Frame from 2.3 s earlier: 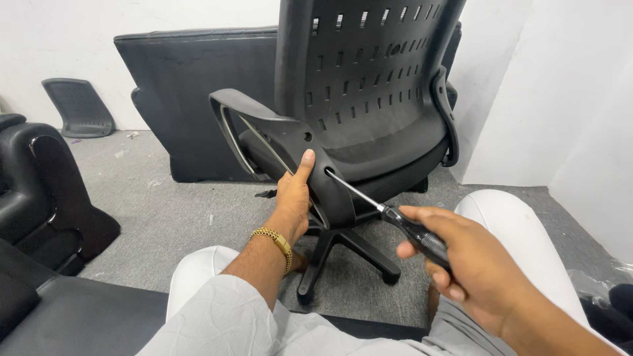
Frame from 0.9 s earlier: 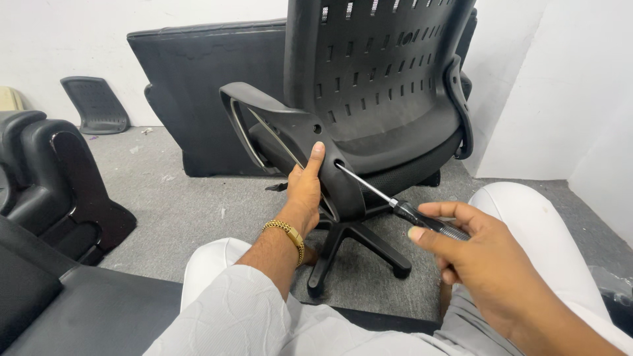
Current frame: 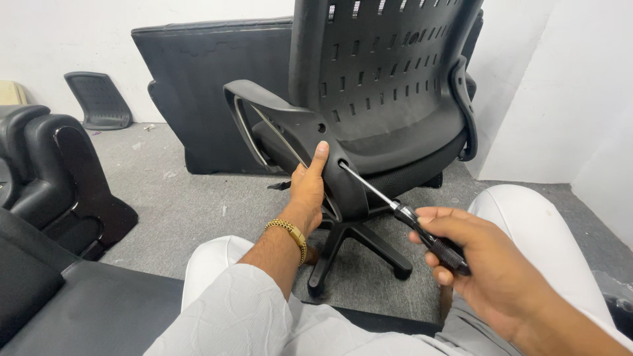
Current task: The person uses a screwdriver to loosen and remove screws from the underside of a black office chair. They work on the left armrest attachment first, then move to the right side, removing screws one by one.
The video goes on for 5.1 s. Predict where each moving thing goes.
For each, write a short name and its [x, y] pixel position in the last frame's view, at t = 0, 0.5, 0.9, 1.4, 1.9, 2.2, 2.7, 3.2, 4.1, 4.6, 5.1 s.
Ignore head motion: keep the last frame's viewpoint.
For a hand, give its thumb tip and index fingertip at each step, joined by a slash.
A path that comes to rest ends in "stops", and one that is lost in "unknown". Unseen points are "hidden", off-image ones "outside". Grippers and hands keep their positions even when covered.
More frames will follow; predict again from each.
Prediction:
black-handled screwdriver: [405, 215] [413, 198] [411, 201] [413, 203] [418, 198] [418, 199] [415, 200] [420, 198] [418, 205] [424, 194] [421, 197]
right hand: [425, 215]/[409, 220] [453, 197]/[429, 197] [443, 211]/[436, 216] [482, 198]/[457, 232] [445, 217]/[457, 213] [496, 194]/[465, 223] [481, 197]/[461, 227] [454, 203]/[452, 206] [465, 205]/[455, 225] [449, 207]/[466, 203] [464, 204]/[462, 214]

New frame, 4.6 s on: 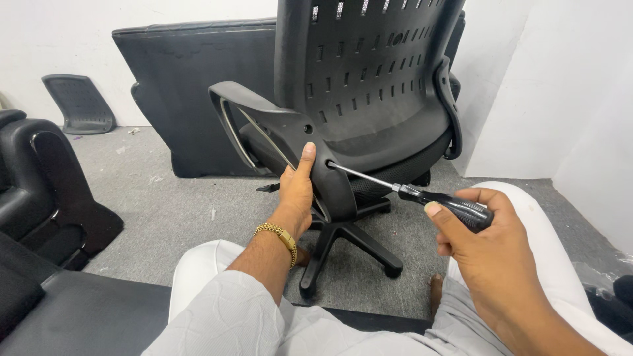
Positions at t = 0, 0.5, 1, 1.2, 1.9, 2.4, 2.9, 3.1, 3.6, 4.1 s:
right hand: [433, 206]/[450, 201] [448, 202]/[447, 212] [453, 194]/[437, 216] [434, 207]/[439, 211] [437, 209]/[450, 198] [456, 195]/[448, 211] [470, 187]/[443, 213] [455, 195]/[446, 212] [457, 195]/[453, 207] [451, 202]/[450, 204]

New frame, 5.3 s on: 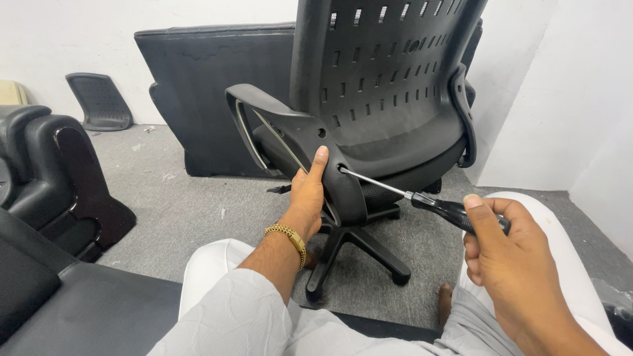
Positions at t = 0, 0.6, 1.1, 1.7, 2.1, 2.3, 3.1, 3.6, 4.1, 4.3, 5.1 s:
black-handled screwdriver: [422, 201] [422, 202] [421, 203] [419, 196] [401, 198] [379, 197] [405, 192] [417, 201] [414, 208] [418, 206] [420, 204]
left hand: [322, 150]/[326, 165] [321, 151]/[327, 167] [321, 151]/[324, 166] [320, 151]/[325, 166] [311, 148]/[315, 164] [301, 145]/[307, 159] [320, 149]/[324, 163] [326, 153]/[332, 166] stops
right hand: [475, 205]/[465, 217] [471, 204]/[467, 216] [485, 199]/[460, 221] [475, 190]/[455, 206] [417, 211]/[413, 201] [387, 206]/[387, 195] [411, 188]/[407, 192] [425, 217]/[420, 194] [428, 221]/[433, 219] [432, 230]/[431, 213] [437, 211]/[436, 216]

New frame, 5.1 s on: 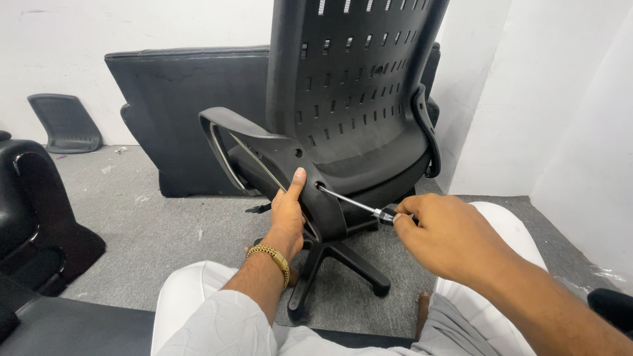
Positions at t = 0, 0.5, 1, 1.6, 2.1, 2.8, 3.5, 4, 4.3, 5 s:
right hand: [402, 222]/[402, 226] [399, 227]/[408, 235] [394, 226]/[403, 234] [395, 228]/[406, 235] [393, 225]/[406, 239] [389, 226]/[402, 227] [385, 236]/[398, 225] [387, 232]/[397, 239] [385, 232]/[405, 245] [393, 232]/[399, 227]

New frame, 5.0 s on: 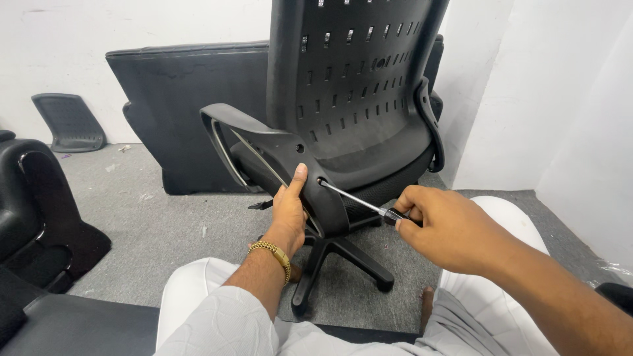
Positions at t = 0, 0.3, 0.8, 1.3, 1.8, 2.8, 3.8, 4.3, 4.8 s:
right hand: [397, 227]/[403, 222] [399, 217]/[406, 229] [399, 220]/[407, 224] [395, 219]/[414, 236] [380, 225]/[399, 229] [388, 221]/[399, 216] [387, 225]/[396, 230] [391, 226]/[407, 238] [394, 229]/[401, 238]

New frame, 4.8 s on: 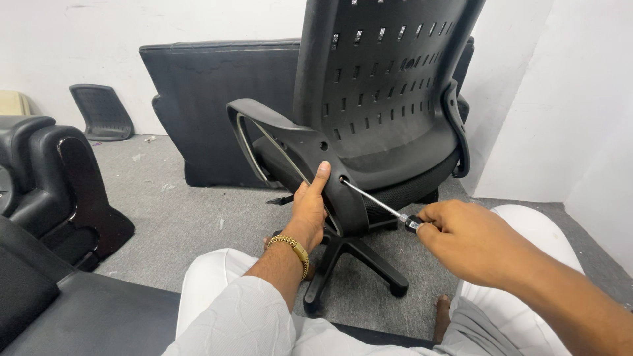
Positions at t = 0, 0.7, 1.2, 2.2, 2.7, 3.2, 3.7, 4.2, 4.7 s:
right hand: [421, 233]/[427, 243] [413, 237]/[422, 226] [412, 231]/[417, 217] [412, 235]/[421, 228] [406, 232]/[407, 215] [415, 234]/[417, 219] [418, 237]/[419, 218] [416, 234]/[417, 228] [417, 226]/[404, 208]

